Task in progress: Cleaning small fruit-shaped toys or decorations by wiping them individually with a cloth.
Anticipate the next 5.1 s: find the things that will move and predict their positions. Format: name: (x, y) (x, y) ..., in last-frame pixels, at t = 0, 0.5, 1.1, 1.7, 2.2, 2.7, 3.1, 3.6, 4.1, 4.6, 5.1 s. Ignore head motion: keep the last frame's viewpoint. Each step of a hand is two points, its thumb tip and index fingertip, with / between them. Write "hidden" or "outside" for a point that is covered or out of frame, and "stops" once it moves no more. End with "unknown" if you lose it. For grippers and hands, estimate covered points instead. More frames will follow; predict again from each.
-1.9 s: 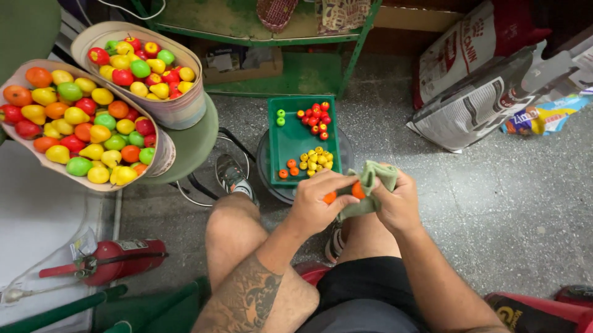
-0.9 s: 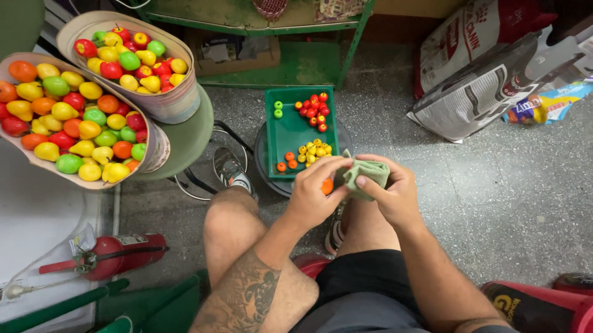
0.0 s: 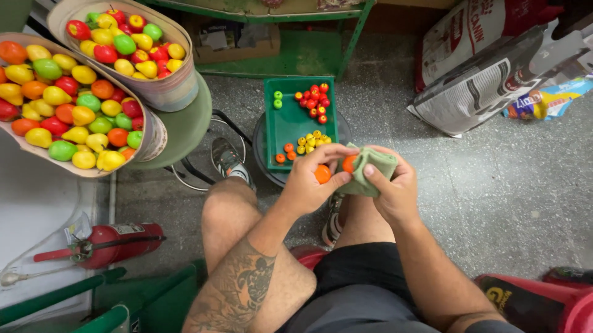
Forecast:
light green cloth: (371, 170) (368, 169) (381, 167) (363, 170) (332, 181) (335, 177) (323, 224) (319, 221) (314, 219) (310, 216) (317, 214)
small toy orange: (350, 164) (349, 165) (361, 170) (351, 182) (292, 157) stops
small toy orange: (322, 174) (326, 174) (330, 182) (330, 186) (309, 192) (290, 197) (275, 202) (245, 237) (247, 211) (267, 217) (284, 181)
left hand: (355, 174)/(352, 151) (356, 174)/(354, 151) (357, 176)/(362, 157) (352, 187)/(355, 158) (294, 162)/(288, 153) (301, 149)/(295, 141) (291, 189)/(284, 183) (257, 225)/(254, 227) (260, 202)/(257, 206) (284, 208)/(281, 208) (340, 190)/(342, 169)
right hand: (363, 166)/(369, 148) (367, 164)/(371, 150) (380, 159)/(380, 149) (351, 166)/(356, 160) (323, 171)/(324, 163) (326, 167)/(329, 160) (300, 220)/(308, 218) (295, 261)/(285, 260) (298, 245)/(298, 241) (289, 205)/(300, 201) (314, 180)/(302, 185)

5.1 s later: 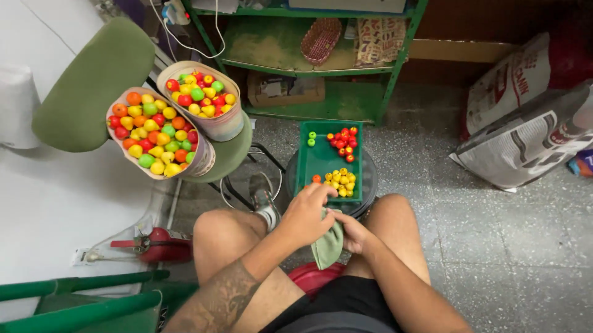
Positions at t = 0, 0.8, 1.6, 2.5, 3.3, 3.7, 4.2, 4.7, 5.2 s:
light green cloth: (327, 242) (357, 177) (336, 168) (343, 167) (346, 175) (343, 168) (344, 165) (344, 173) (339, 166)
small toy orange: (291, 203) (320, 142) (319, 141) (335, 151) (335, 161) (336, 153) (337, 148) (337, 154) (332, 150)
left hand: (333, 214)/(335, 196) (329, 147)/(324, 136) (323, 148)/(320, 133) (328, 155)/(328, 133) (330, 160)/(333, 140) (330, 156)/(329, 142) (329, 151)/(330, 136) (328, 154)/(331, 140) (328, 153)/(326, 136)
right hand: (327, 210)/(317, 214) (362, 162)/(364, 154) (349, 158)/(341, 150) (336, 163)/(343, 156) (356, 154)/(347, 154) (354, 151)/(345, 149) (343, 158)/(348, 144) (352, 158)/(347, 149) (347, 157)/(345, 148)

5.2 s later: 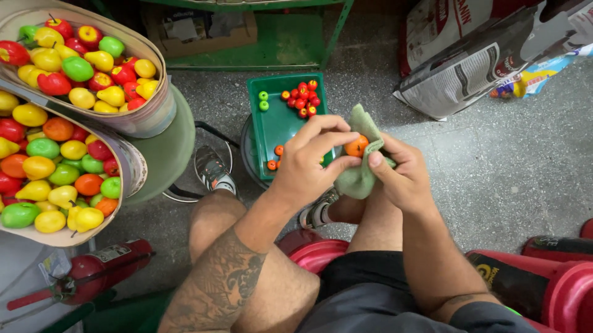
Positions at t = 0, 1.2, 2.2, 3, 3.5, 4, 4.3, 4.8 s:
light green cloth: (360, 162) (370, 162) (373, 162) (372, 163) (372, 160) (372, 163) stops
left hand: (362, 157)/(358, 133) (369, 162)/(371, 140) (362, 158)/(367, 131) (361, 157)/(370, 141) (367, 159)/(372, 137) (366, 161)/(365, 136) (360, 156)/(370, 137) (362, 161)/(365, 133)
right hand: (372, 150)/(363, 134) (372, 138)/(370, 143) (367, 140)/(374, 143) (374, 142)/(376, 143) (376, 140)/(375, 130) stops

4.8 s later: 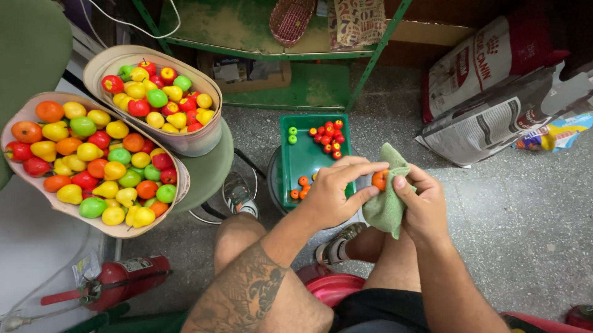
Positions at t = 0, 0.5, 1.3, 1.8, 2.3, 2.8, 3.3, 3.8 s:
light green cloth: (387, 196) (381, 199) (383, 195) (388, 197) (389, 189) (393, 186) stops
right hand: (396, 174)/(394, 168) (386, 182)/(386, 173) (385, 181)/(388, 170) (401, 175)/(399, 171) (383, 191)/(393, 177) (377, 191)/(394, 180) (371, 197)/(391, 180) (375, 200)/(396, 183)

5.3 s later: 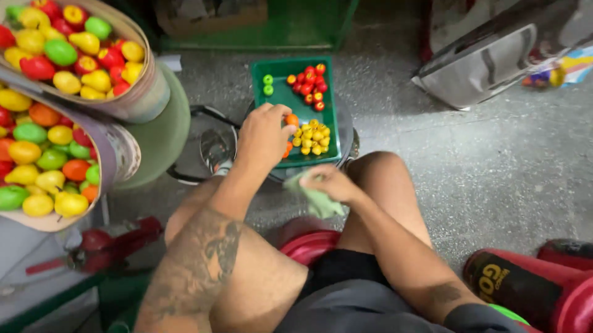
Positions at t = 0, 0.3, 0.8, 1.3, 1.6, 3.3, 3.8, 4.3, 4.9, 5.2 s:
light green cloth: (317, 196) (311, 224) (326, 220) (328, 215) (337, 216) (310, 218) (310, 217) (315, 219) (368, 161) (364, 159)
small toy orange: (291, 120) (272, 142) (275, 139) (276, 146) stops
left hand: (293, 131)/(288, 117) (271, 145)/(268, 139) (265, 149)/(267, 141) (295, 97)/(290, 84) (288, 94)/(289, 96) unknown
right hand: (304, 185)/(304, 183) (286, 223)/(290, 217) (301, 217)/(304, 213) (303, 212)/(309, 211) (312, 207)/(316, 210) (288, 204)/(290, 207) (289, 204)/(293, 207) (295, 206)/(298, 209) (392, 150)/(371, 140) (364, 167)/(370, 138)

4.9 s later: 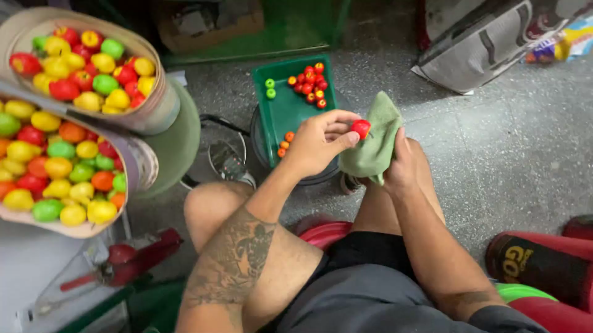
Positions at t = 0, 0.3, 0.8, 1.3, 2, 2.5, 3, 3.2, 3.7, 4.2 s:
light green cloth: (374, 143) (369, 138) (359, 138) (382, 142) (367, 132) (368, 140) (378, 144) (368, 136) (369, 128) (379, 130)
small red toy apple: (360, 129) (364, 127) (349, 124) (370, 125) (354, 120) (355, 127) (366, 132) (358, 131) (353, 126) (359, 129)
left hand: (357, 137)/(360, 119) (360, 119)/(367, 123) (332, 110)/(342, 107) (361, 143)/(364, 113) (350, 127)/(353, 111) (348, 127)/(345, 118) (360, 138)/(355, 114) (352, 127)/(349, 114) (347, 127)/(349, 110) (360, 136)/(356, 114)
right hand: (396, 129)/(375, 124) (370, 144)/(373, 118) (365, 132)/(371, 100) (392, 129)/(392, 107) (364, 126)/(368, 107) (364, 130)/(368, 123) (381, 139)/(375, 123) (353, 153)/(366, 113) (349, 145)/(368, 115) (356, 147)/(375, 120)

